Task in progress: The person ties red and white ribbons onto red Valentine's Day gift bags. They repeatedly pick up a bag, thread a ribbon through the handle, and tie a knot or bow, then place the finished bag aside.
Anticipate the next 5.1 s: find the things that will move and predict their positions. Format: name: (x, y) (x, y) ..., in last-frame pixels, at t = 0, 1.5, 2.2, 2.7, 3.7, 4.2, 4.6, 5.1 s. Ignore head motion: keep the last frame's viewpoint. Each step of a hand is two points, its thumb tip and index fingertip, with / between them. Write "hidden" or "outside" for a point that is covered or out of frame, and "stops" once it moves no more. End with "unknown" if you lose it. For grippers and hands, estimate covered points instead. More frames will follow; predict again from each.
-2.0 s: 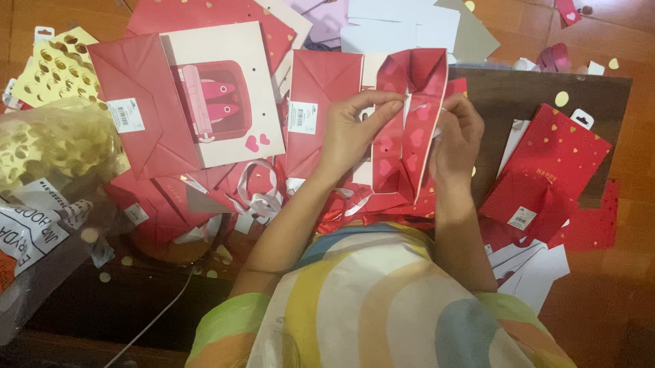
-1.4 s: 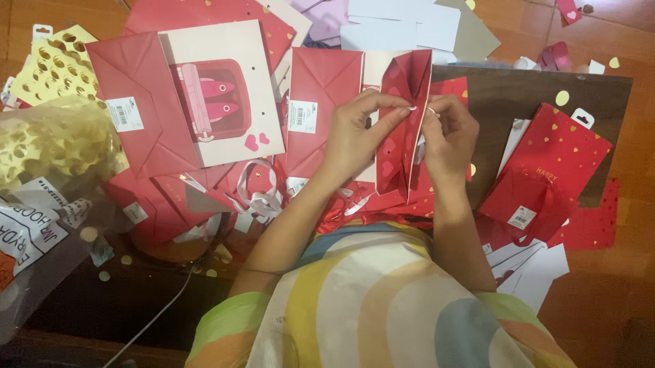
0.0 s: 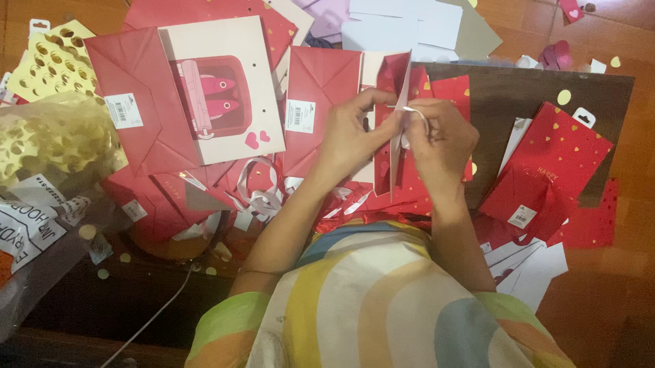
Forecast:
cream and red gift bag with fish picture: (353, 118) (358, 111) (351, 108) (344, 104) (212, 89) (235, 83) (228, 78) (228, 78)
white ribbon handle: (417, 118) (430, 113) (429, 125) (428, 130) (370, 100) (391, 42) (380, 110) (354, 134)
left hand: (399, 114)/(396, 101) (403, 109)/(409, 99) (406, 113)/(402, 106) (400, 113)/(400, 105) (305, 65)/(281, 25) (333, 67)/(321, 34) (323, 117)/(330, 81) (348, 116)/(355, 93)
right hand: (416, 114)/(412, 110) (425, 110)/(427, 103) (424, 109)/(424, 102) (421, 109)/(418, 100) (390, 114)/(383, 104) outside (460, 90)/(453, 84) (410, 107)/(407, 92)

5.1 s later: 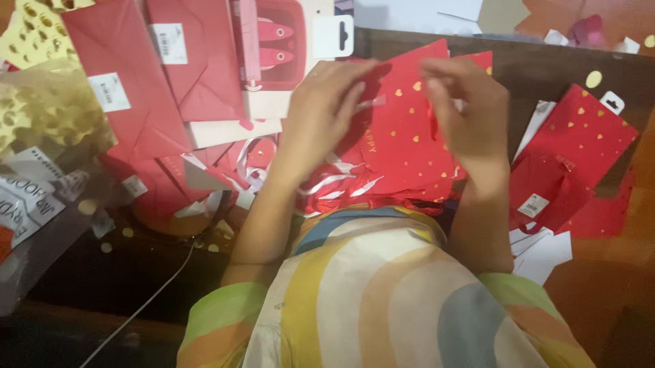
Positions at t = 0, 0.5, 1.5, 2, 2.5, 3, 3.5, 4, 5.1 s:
white ribbon handle: (370, 104) (371, 116) (372, 137) stops
stack of red gift bags with gold hearts: (399, 133) (412, 134) (408, 148) (423, 143) (384, 71) (393, 73) (407, 69) stops
red Happy Valentine's gift bag: (381, 128) (403, 128) (400, 147) (419, 142) (377, 72) (384, 74) (397, 71) stops
left hand: (361, 88)/(370, 61) (422, 118)/(420, 58) (387, 61)/(394, 39) (302, 26)/(330, 6) (302, 33)/outside (358, 36)/outside (371, 11)/outside (366, 13)/outside (379, 18)/(397, 0)
right hand: (429, 78)/(428, 61) (443, 104)/(458, 74) (390, 115)/(420, 84) (436, 118)/(462, 88) (364, 30)/outside (391, 71)/(388, 61) (398, 72)/(394, 54) (387, 72)/(394, 65) (394, 66)/(399, 59)

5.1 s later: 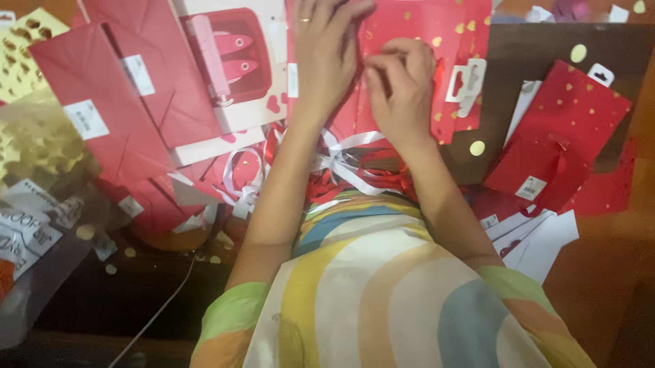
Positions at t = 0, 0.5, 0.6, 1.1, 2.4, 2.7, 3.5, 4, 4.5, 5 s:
red Happy Valentine's gift bag: (368, 77) (368, 77) (368, 77) (368, 77) (368, 77) (368, 77) (368, 77) (368, 77) (354, 63) (331, 41)
red ribbon handle: (438, 80) (438, 80) (438, 80) (438, 80) (438, 80) (438, 80) (438, 80) (422, 56) (406, 33) (391, 10)
left hand: (351, 24)/(365, 4) (354, 24)/(368, 4) (354, 23)/(367, 5) (371, 21)/(382, 0) (541, 130)/(567, 103) (554, 146)/(580, 109) unknown
right hand: (371, 70)/(375, 63) (367, 75)/(375, 70) (366, 75)/(375, 71) (476, 55)/(485, 51) (602, 55)/(624, 50) (646, 37)/outside (326, 84)/(326, 72) (455, 69)/(460, 54) (458, 61)/(455, 40) (405, 43)/outside

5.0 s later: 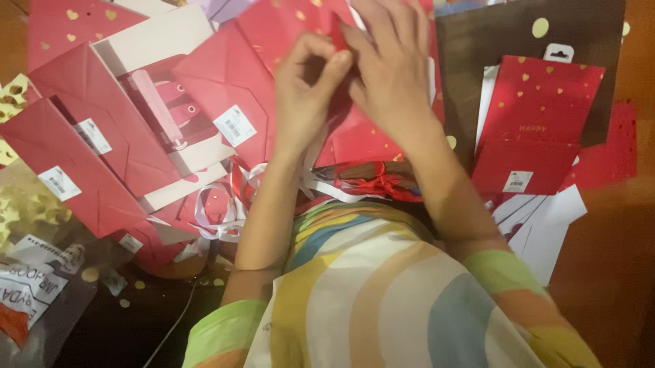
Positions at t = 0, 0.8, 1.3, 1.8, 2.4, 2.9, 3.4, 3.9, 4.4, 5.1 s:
red Happy Valentine's gift bag: (281, 82) (273, 86) (263, 93) (265, 88) (288, 82) (287, 83) (287, 85) (288, 84) (286, 86) (295, 87)
red ribbon handle: (333, 43) (303, 39) (303, 52) (291, 66) (325, 84) (322, 91) (333, 95) (334, 98) (320, 86) (281, 92)
left hand: (345, 54)/(337, 58) (305, 51)/(287, 24) (322, 58)/(297, 31) (272, 40)/(273, 44) (330, 87)/(331, 59) (317, 105)/(324, 84) (330, 104)/(330, 93) (326, 104)/(335, 90) (337, 69)/(335, 52) (256, 45)/(263, 39)
right hand: (354, 71)/(351, 32) (357, 78)/(378, 25) (367, 78)/(363, 64) (364, 88)/(356, 75) (340, 112)/(345, 89) (333, 114)/(344, 96) (345, 106)/(349, 95) (345, 103)/(348, 96) (336, 121)/(336, 108) (335, 112)/(349, 58)

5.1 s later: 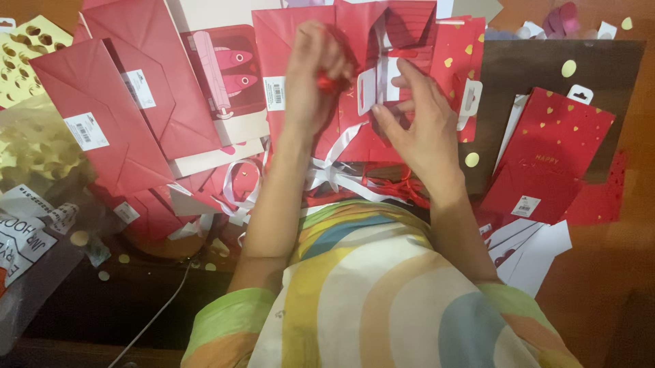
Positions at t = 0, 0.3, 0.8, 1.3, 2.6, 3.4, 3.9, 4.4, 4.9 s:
red Happy Valentine's gift bag: (343, 80) (344, 80) (344, 80) (343, 80) (342, 78) (365, 78) (359, 73) (363, 81) (373, 78)
red ribbon handle: (327, 82) (354, 70) (357, 70) (356, 68) (352, 72) (355, 131) hidden hidden hidden
red ribbon handle: hidden hidden hidden hidden hidden hidden (450, 82) (425, 97) (420, 83)
left hand: (318, 32)/(326, 28) (376, 65)/(378, 54) (377, 71)/(376, 65) (359, 70)/(357, 67) (370, 67)/(370, 57) (332, 120)/(386, 101) (373, 147)/(384, 139) (427, 109)/(409, 88) (404, 94)/(402, 96)
right hand: (377, 109)/(401, 61) (389, 84)/(397, 47) (396, 66)/(399, 53) (383, 67)/(389, 61) (389, 66)/(398, 57) (442, 76)/(444, 68) (437, 121)/(432, 110) (437, 123)/(428, 112) (433, 103)/(444, 115)

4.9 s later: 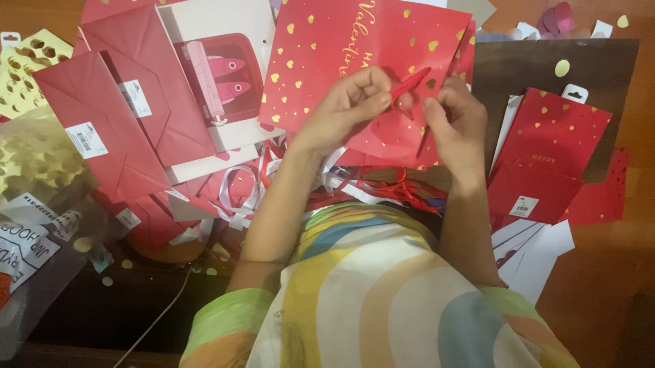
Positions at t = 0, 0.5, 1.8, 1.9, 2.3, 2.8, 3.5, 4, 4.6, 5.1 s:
red Happy Valentine's gift bag: (363, 80) (362, 76) (343, 75) (343, 75) (342, 76) (341, 76) (343, 77) (343, 75) (339, 68) (344, 74)
red ribbon handle: (409, 84) (410, 93) (358, 81) (359, 79) (358, 76) (351, 75) (354, 80) (356, 89) (360, 83) (336, 74)
left hand: (392, 95)/(391, 97) (395, 100)/(398, 96) (371, 63)/(366, 55) (369, 63)/(363, 57) (376, 75)/(372, 57) (371, 85)/(363, 55) (372, 82)/(372, 60) (382, 99)/(381, 75) (380, 95)/(376, 89) (363, 94)/(356, 80)
right hand: (425, 102)/(437, 114) (427, 103)/(438, 112) (390, 93)/(391, 80) (391, 86)/(397, 68) (390, 75)/(396, 63) (381, 80)/(385, 72) (388, 74)/(392, 70) (420, 69)/(417, 57) (411, 89)/(406, 75) (372, 106)/(376, 93)

